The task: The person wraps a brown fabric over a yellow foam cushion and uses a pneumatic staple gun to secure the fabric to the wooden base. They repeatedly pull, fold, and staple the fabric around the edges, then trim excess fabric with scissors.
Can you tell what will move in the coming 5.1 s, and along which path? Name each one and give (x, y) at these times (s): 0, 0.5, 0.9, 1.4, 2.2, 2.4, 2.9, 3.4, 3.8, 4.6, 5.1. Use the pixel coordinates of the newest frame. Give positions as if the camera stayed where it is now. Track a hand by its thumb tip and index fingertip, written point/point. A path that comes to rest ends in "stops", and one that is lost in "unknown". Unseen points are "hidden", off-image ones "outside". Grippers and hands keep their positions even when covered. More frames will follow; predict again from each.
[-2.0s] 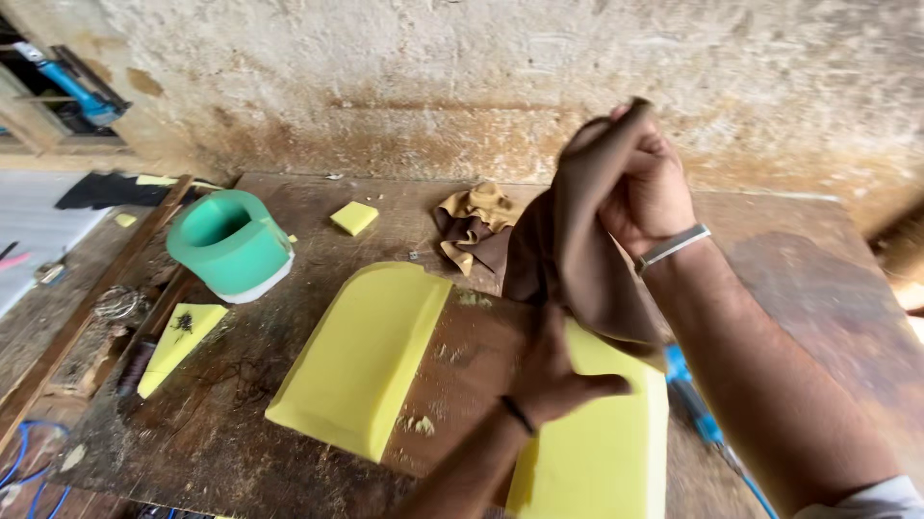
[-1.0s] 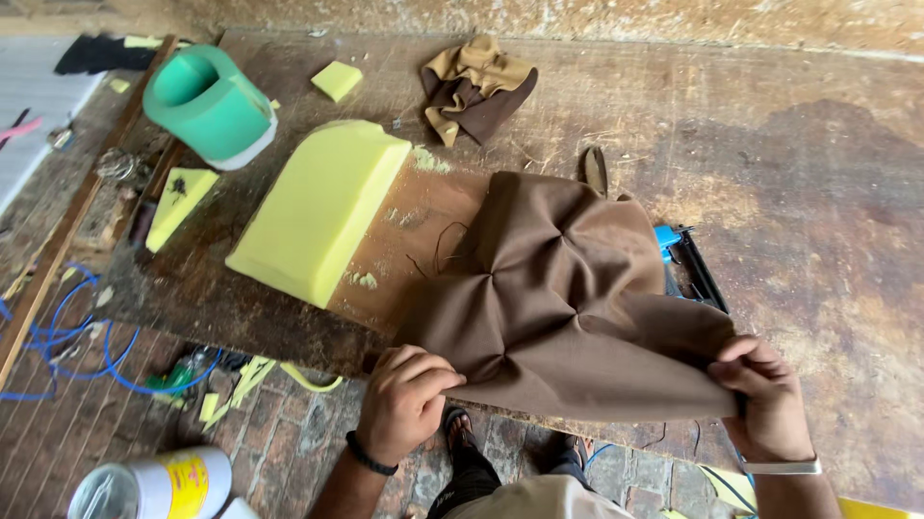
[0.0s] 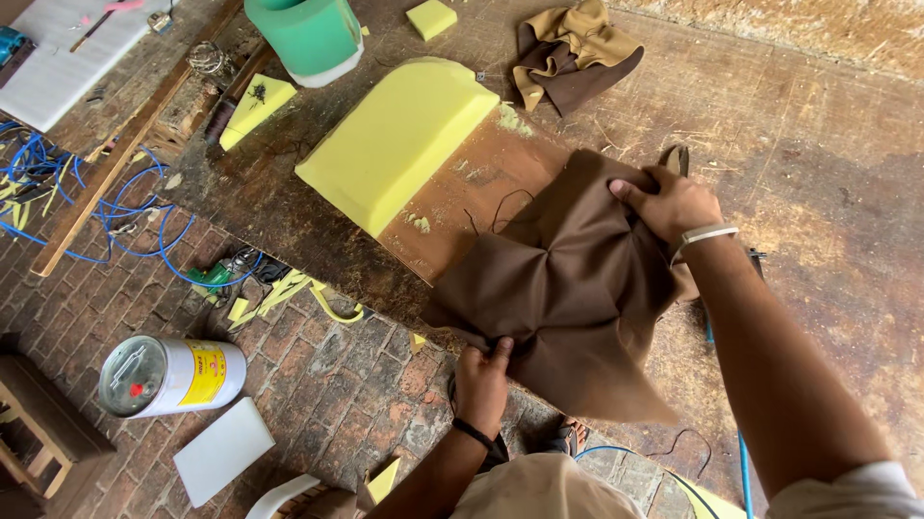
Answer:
brown tufted fabric: (563, 285) (448, 317) (441, 322) (470, 300) (437, 313) (439, 307) (457, 305) (427, 308) (439, 310) (488, 318) (493, 316)
wooden base with yellow foam pads: (484, 202) (446, 200) (441, 198) (434, 195) stops
left hand: (507, 340)/(507, 348) (337, 292)/(348, 296) (265, 343)/(277, 341) (309, 309)/(302, 307) (349, 219)/(332, 221) (350, 211)/(330, 206) (327, 328)/(336, 332) (323, 329)/(328, 325) (345, 319)/(344, 305) (372, 372)/(391, 353) (387, 336)/(383, 331)
right hand: (603, 186)/(643, 167) (561, 277)/(549, 279) (562, 305)/(538, 303) (635, 216)/(633, 204) (439, 312)/(435, 259) (435, 310)/(431, 252) (591, 281)/(604, 268) (528, 306)/(526, 280) (433, 349)/(438, 291) (476, 314)/(474, 305) (481, 317)/(477, 314)

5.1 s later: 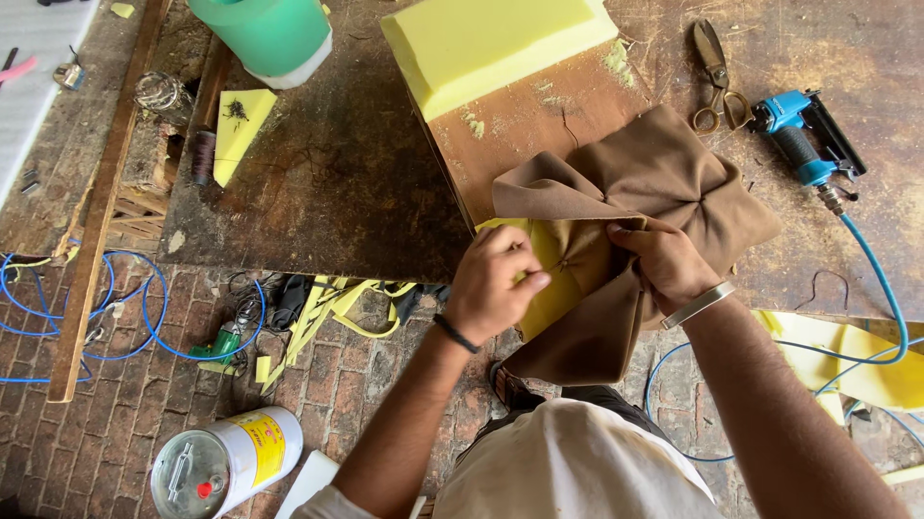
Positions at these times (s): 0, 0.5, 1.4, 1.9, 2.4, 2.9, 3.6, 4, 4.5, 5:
brown tufted fabric: (624, 223) (631, 223) (621, 207) (594, 198) (582, 200) (604, 203) (575, 238) (582, 223) (603, 215) (599, 215)
blue pneumatic staple gun: (804, 136) (804, 136) (804, 136) (804, 136) (804, 136) (804, 136) (803, 106) (778, 42) (562, 183) (560, 174)
left hand: (542, 278)/(531, 277) (473, 241)/(486, 271) (451, 248)/(465, 266) (393, 339)/(361, 356) (605, 370)/(609, 351) (506, 255)/(496, 256) (487, 274)/(483, 269) (487, 254)/(480, 252) (501, 238)/(498, 238) (504, 248)/(496, 247)
right hand: (614, 228)/(602, 231) (641, 242)/(645, 216) (569, 268)/(548, 242) (527, 250)/(522, 238) (509, 248)/(507, 238) (524, 253)/(511, 236) (750, 139)/(795, 96) (752, 92)/(753, 80) (578, 210)/(573, 190) (585, 202)/(567, 170)

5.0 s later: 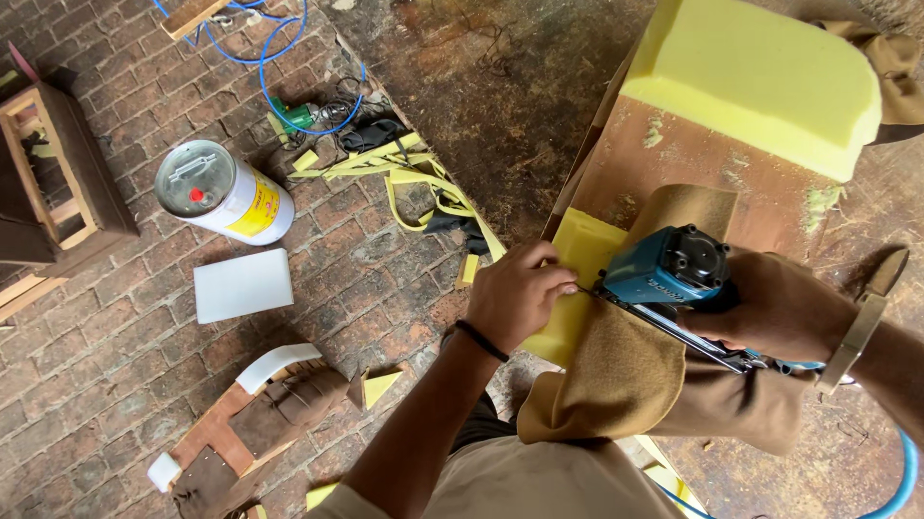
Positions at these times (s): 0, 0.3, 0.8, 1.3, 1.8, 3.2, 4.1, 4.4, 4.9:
blue pneumatic staple gun: (679, 285) (682, 287) (687, 284) (688, 286) (683, 295) (662, 298) (729, 334) (655, 305) (680, 310)
left hand: (572, 290)/(567, 283) (576, 270)/(565, 269) (589, 299)/(581, 289) (581, 275)/(576, 278) (581, 278)/(573, 278) (568, 272)/(556, 268) (563, 281)/(549, 279) stops
right hand: (670, 323)/(684, 285) (688, 326)/(703, 304) (695, 323)/(719, 306) (694, 326)/(715, 306) (695, 339)/(698, 312) (684, 343)/(705, 343) (710, 368)/(731, 370) (655, 343)/(682, 356) (680, 354)/(698, 354)

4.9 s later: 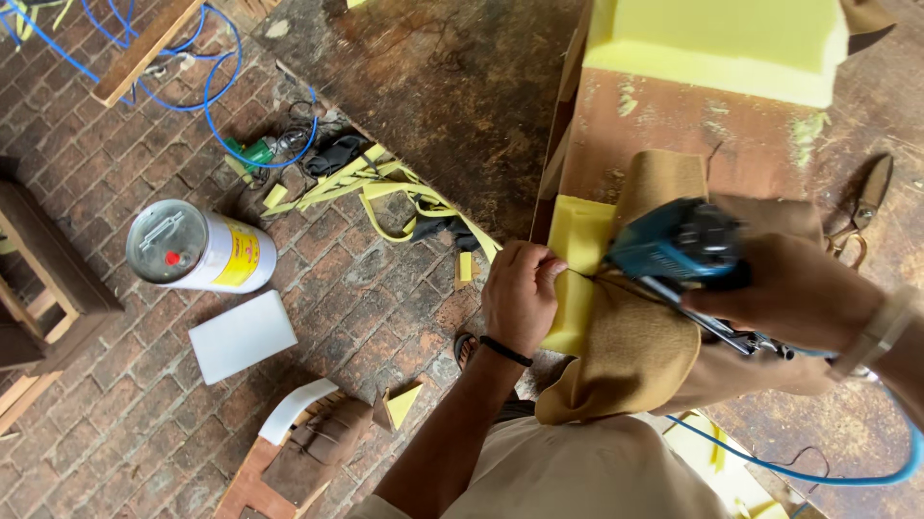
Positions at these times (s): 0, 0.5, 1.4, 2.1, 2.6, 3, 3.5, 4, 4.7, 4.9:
brown tufted fabric: (681, 317) (680, 295) (661, 281) (540, 224) (526, 222) (536, 221) (525, 208) (536, 191) (529, 190) (523, 189)
blue pneumatic staple gun: (690, 262) (881, 356) (841, 386) stops
left hand: (565, 260)/(549, 260) (545, 285)/(561, 277) (578, 304)/(564, 248) (568, 350)/(578, 330) (513, 227)/(503, 213) (576, 294)/(570, 290) (546, 247)/(538, 246) (577, 264)/(572, 262) (527, 282)/(542, 267) (511, 275)/(521, 275)
right hand: (699, 307)/(716, 302) (803, 365)/(818, 372) (748, 325)/(735, 293) (626, 297)/(607, 286) (568, 240)/(547, 231) (564, 181)/(524, 202) (584, 236)/(566, 177) (622, 157)/(629, 173) (589, 222)/(578, 240) (592, 224)/(579, 238)

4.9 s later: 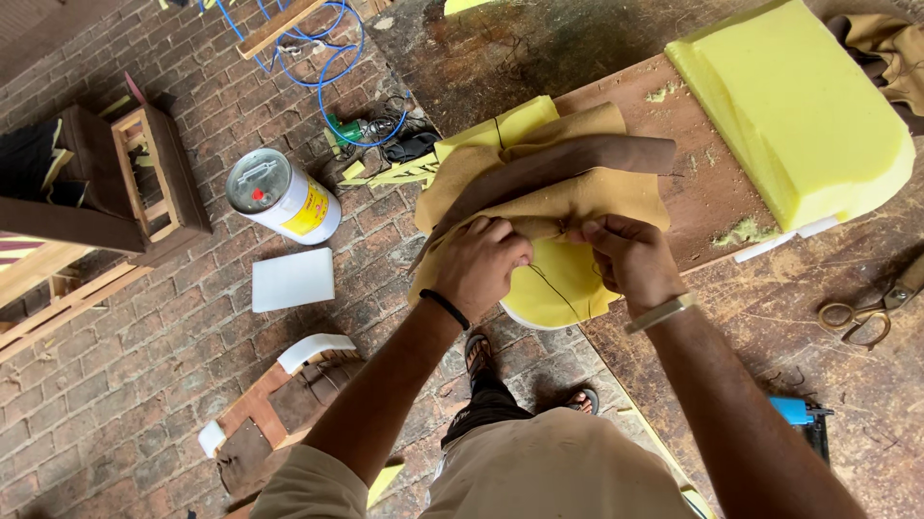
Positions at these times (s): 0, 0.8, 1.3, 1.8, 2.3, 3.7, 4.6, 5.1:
brown tufted fabric: (537, 185) (541, 205) (536, 201) (539, 205) (545, 206) (545, 237) (554, 241) (553, 239)
left hand: (509, 259)/(520, 262) (597, 298)/(574, 299) (571, 300)/(567, 299) (579, 322)/(574, 318) (567, 274)/(579, 267) (579, 302)/(583, 294) (569, 316)/(568, 305) (561, 315)/(563, 302)
right hand: (591, 228)/(577, 240) (610, 355)/(599, 356) (570, 263)/(577, 271) (566, 272)/(558, 272) (578, 296)/(583, 289) (582, 327)/(575, 328) (562, 330)/(585, 328) (571, 328)/(583, 324)

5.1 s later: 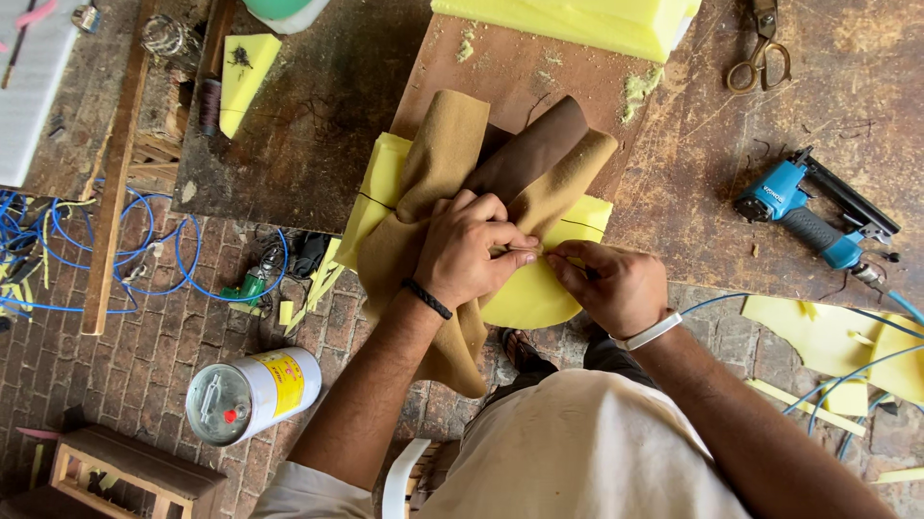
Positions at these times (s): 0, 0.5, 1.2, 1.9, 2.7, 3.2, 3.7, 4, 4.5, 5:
blue pneumatic staple gun: (811, 209) (811, 209) (668, 235) (663, 221) (622, 235) (686, 229) (614, 246) (651, 229) (644, 235) (636, 241)
left hand: (535, 259)/(527, 247) (534, 259)/(523, 250) (538, 242)/(529, 245) (546, 229)/(541, 230) (547, 235)/(542, 223) (534, 221)/(524, 228) (531, 228)/(528, 228) (534, 224)/(526, 228) stops
right hand: (553, 261)/(559, 247) (738, 231)/(802, 175) (697, 294)/(726, 287) (685, 271)/(709, 265) (643, 278)/(649, 275) (696, 289)/(713, 274) (664, 296)/(684, 299) (673, 281)/(694, 273) (661, 293)/(687, 284) (661, 293)/(669, 282)

